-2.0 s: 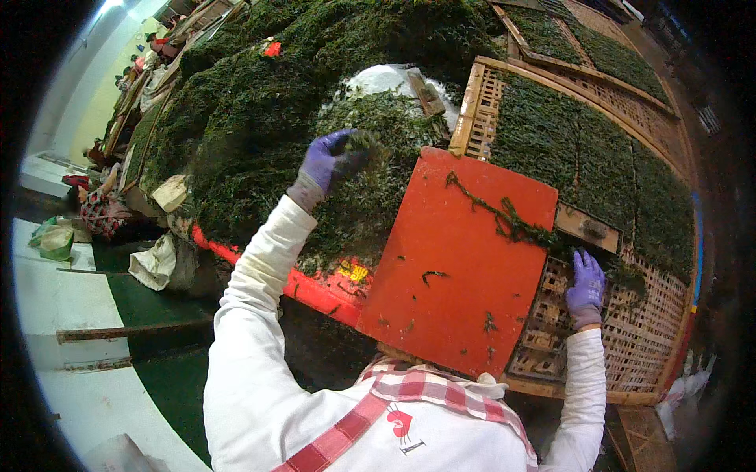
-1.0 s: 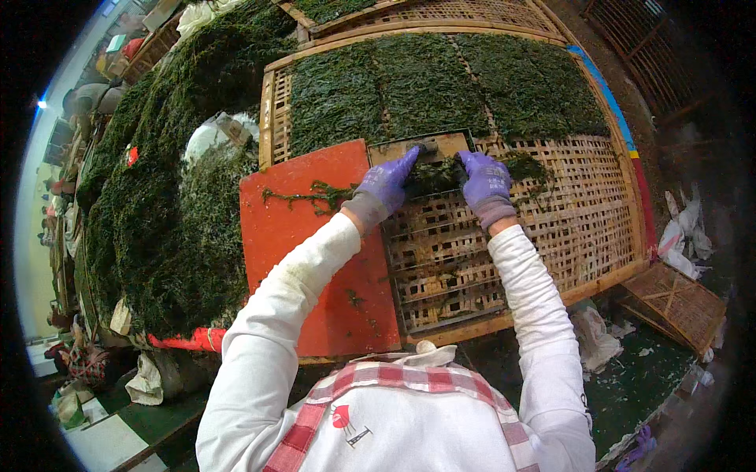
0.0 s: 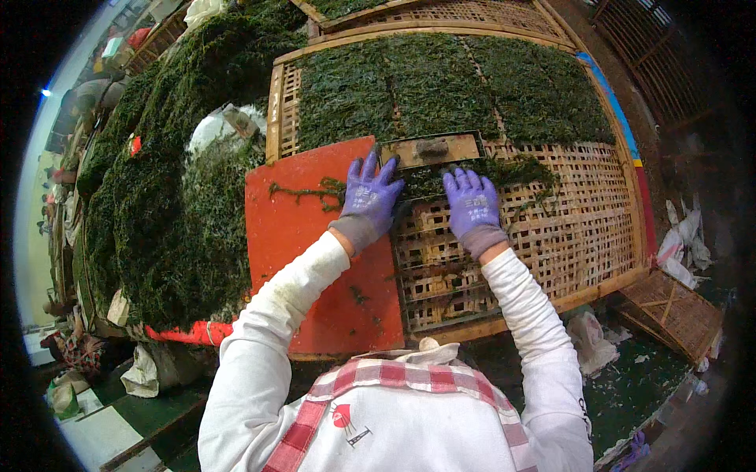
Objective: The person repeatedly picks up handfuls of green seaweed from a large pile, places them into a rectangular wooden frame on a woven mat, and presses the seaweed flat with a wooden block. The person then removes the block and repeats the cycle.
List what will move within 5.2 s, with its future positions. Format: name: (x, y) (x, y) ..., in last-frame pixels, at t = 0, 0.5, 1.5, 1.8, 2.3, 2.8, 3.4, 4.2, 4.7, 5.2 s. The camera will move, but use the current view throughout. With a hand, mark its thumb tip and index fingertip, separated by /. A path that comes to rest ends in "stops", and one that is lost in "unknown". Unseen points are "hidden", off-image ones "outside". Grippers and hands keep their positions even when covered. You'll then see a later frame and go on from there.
bundle of long seaweed strands: (428, 182) (437, 179) (447, 174) (481, 175) (465, 176) (473, 176) (427, 184) (423, 182) (431, 182) (441, 179)
left hand: (401, 203)/(401, 182) (368, 207)/(367, 177) (396, 193)/(397, 181) (452, 206)/(470, 177) (449, 202)/(459, 176) (454, 212)/(467, 181) (472, 202)/(476, 185) (462, 216)/(473, 191) (286, 199)/(286, 184) (362, 198)/(359, 173)
right hand: (458, 198)/(451, 175) (404, 212)/(395, 188) (424, 220)/(412, 193) (502, 192)/(494, 153) (493, 192)/(475, 171) (501, 190)/(489, 169) (488, 177)/(482, 163) (489, 219)/(479, 183) (481, 203)/(470, 178) (412, 212)/(398, 185)

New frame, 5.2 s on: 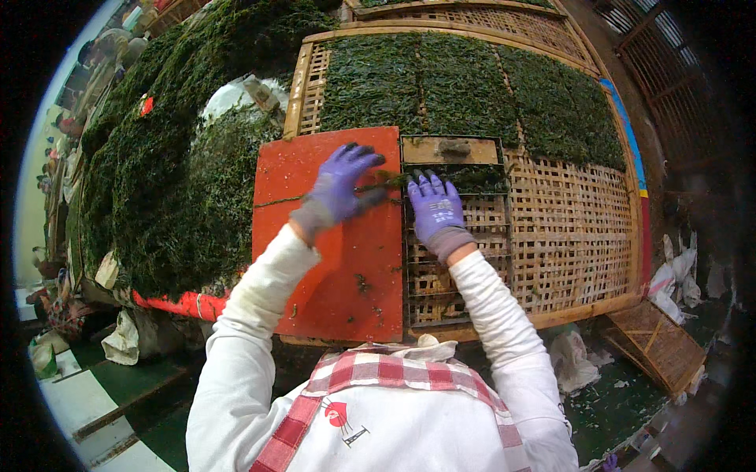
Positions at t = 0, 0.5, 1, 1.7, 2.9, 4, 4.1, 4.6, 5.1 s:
bundle of long seaweed strands: hidden hidden hidden hidden hidden (47, 219) (46, 210) (52, 175) (46, 184)
left hand: (379, 186)/(379, 161) (433, 168)/(431, 154) (431, 154)/(443, 137) (398, 197)/(406, 173) (220, 239)/(207, 225) unknown
right hand: (424, 208)/(414, 179) (411, 202)/(407, 181) (418, 209)/(410, 185) (496, 202)/(492, 176) (473, 181)/(451, 149) (266, 214)/(263, 190) (222, 223)/(213, 198) (100, 224)/(75, 216) (171, 248)/(155, 225)

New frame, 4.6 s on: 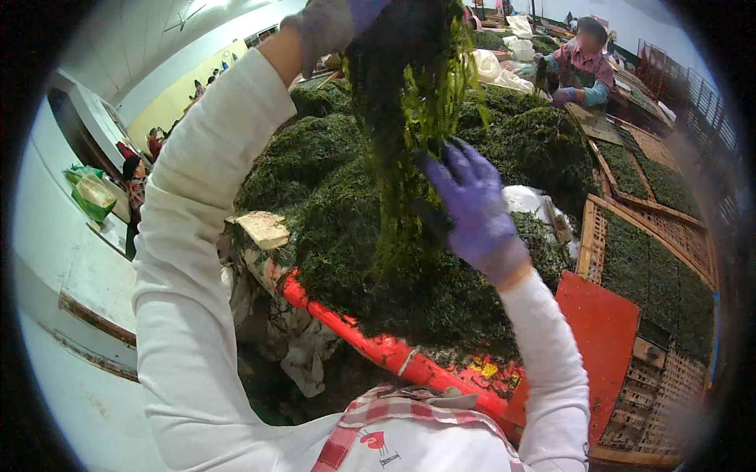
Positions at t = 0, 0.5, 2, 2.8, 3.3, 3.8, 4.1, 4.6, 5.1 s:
bundle of long seaweed strands: (408, 88) (401, 85) (442, 232) (534, 209) (671, 300) (634, 328) (657, 372) (624, 364) (634, 372)
left hand: (394, 17)/(394, 1) (392, 7)/outside (387, 268)/(387, 253) (452, 269)/(458, 262) (325, 233)/(322, 223) (602, 343)/(618, 331) (638, 327)/(643, 310) (556, 322)/(551, 316) (617, 364)/(623, 359)
right hand: (447, 215)/(431, 170) (476, 301)/(469, 267) (494, 194)/(475, 173) (646, 144)/(635, 128) (722, 248)/(717, 236) (644, 341)/(629, 350) (672, 398)/(660, 411) (657, 378)/(652, 388) (661, 383)/(659, 390)

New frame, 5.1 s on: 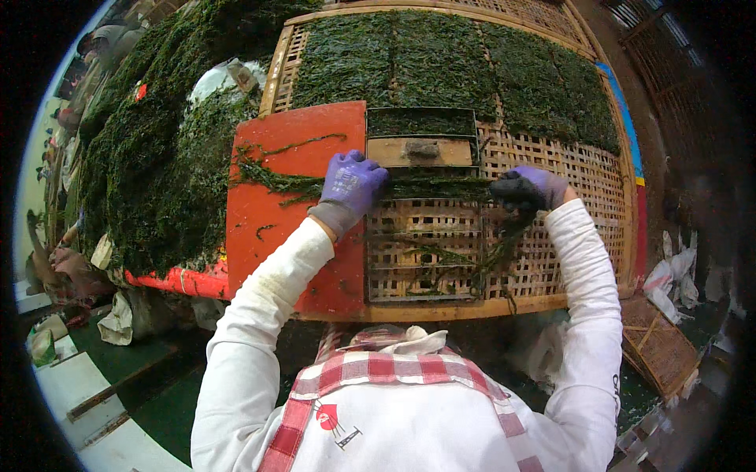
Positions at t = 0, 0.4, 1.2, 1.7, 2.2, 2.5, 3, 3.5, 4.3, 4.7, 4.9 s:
bundle of long seaweed strands: (419, 186) (425, 184) (396, 185) (392, 183) (421, 183) (415, 182) (432, 179) (433, 181) (453, 186) (446, 180) (440, 180)
small clump of seaweed: hidden hidden (221, 131) (222, 94) (421, 177) (411, 178) hidden hidden hidden hidden hidden
left hand: (372, 186)/(383, 176) (378, 183)/(379, 174) (232, 146)/(229, 135) (207, 101)/(217, 82) (408, 179)/(412, 166) (382, 174)/(389, 155) (359, 190)/(364, 164) (345, 197)/(347, 165) (488, 157)/(489, 148) (393, 172)/(405, 156) (348, 186)/(353, 164)
right hand: (499, 189)/(507, 198) (554, 178)/(550, 154) (460, 221)/(441, 183) (444, 198)/(436, 167) (432, 169)/(441, 155) (451, 203)/(440, 179) (399, 206)/(395, 186) (379, 204)/(376, 181) (377, 207)/(373, 193) (379, 211)/(374, 194) (394, 214)/(389, 191)

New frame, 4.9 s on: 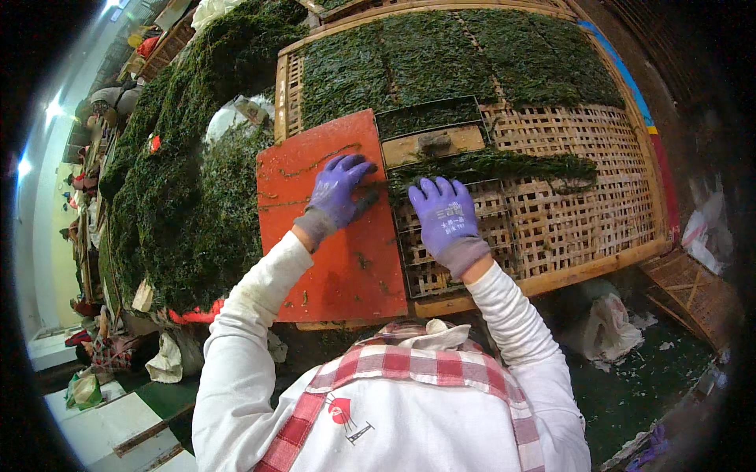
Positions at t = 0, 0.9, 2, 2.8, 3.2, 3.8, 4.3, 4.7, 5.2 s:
bundle of long seaweed strands: (458, 169) (471, 169) (481, 165) (451, 174) (429, 176) (448, 173) (456, 170) (451, 165) (462, 164)
left hand: (372, 192)/(372, 170) (434, 202)/(451, 173) (493, 195)/(487, 192) (422, 200)/(419, 162) (290, 221)/(285, 193) (375, 189)/(375, 170) (413, 169)/(414, 155) (486, 107)/(486, 92) (393, 183)/(390, 159)
right hand: (421, 210)/(412, 189) (511, 188)/(501, 150) (403, 183)/(400, 178) (493, 203)/(479, 168) (482, 196)/(470, 164) (410, 207)/(404, 179) (401, 205)/(399, 179) (401, 206)/(398, 187) (419, 191)/(409, 167)

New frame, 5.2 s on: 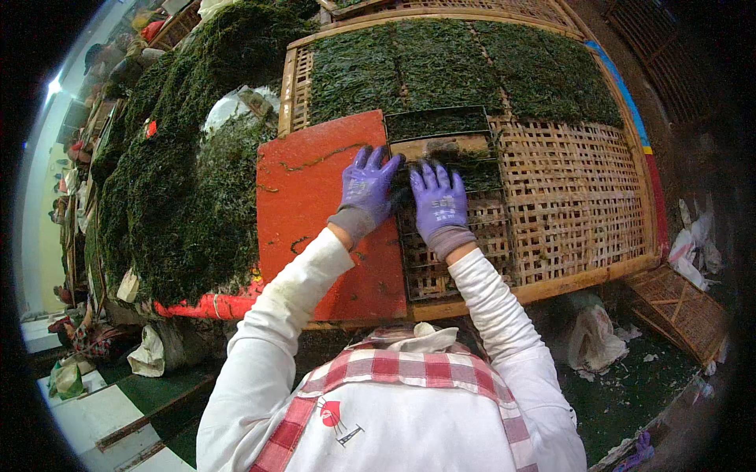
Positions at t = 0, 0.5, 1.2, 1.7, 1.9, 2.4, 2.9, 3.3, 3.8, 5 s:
wooden press block with handle: (439, 147) (439, 147) (439, 147) (439, 147) (439, 147) (439, 147) (433, 149) (438, 179) (435, 177) (463, 151)
bundle of long seaweed strands: (465, 171) (442, 181) (435, 183) (442, 181) stops
left hand: (398, 185)/(397, 161) (396, 198)/(404, 176) (390, 197)/(397, 183) (398, 183)/(403, 172) (397, 184)/(398, 174) (399, 184)/(401, 169) (350, 192)/(344, 176) (345, 234)/(341, 221) (392, 222)/(394, 202) (445, 168)/(437, 144)
right hand: (423, 195)/(415, 170) (464, 204)/(463, 179) (462, 205)/(453, 178) (488, 198)/(487, 174) (490, 204)/(485, 175) (508, 201)/(497, 173) (457, 151)/(441, 137) (454, 179)/(447, 172) (446, 182)/(436, 158) (500, 187)/(504, 169)

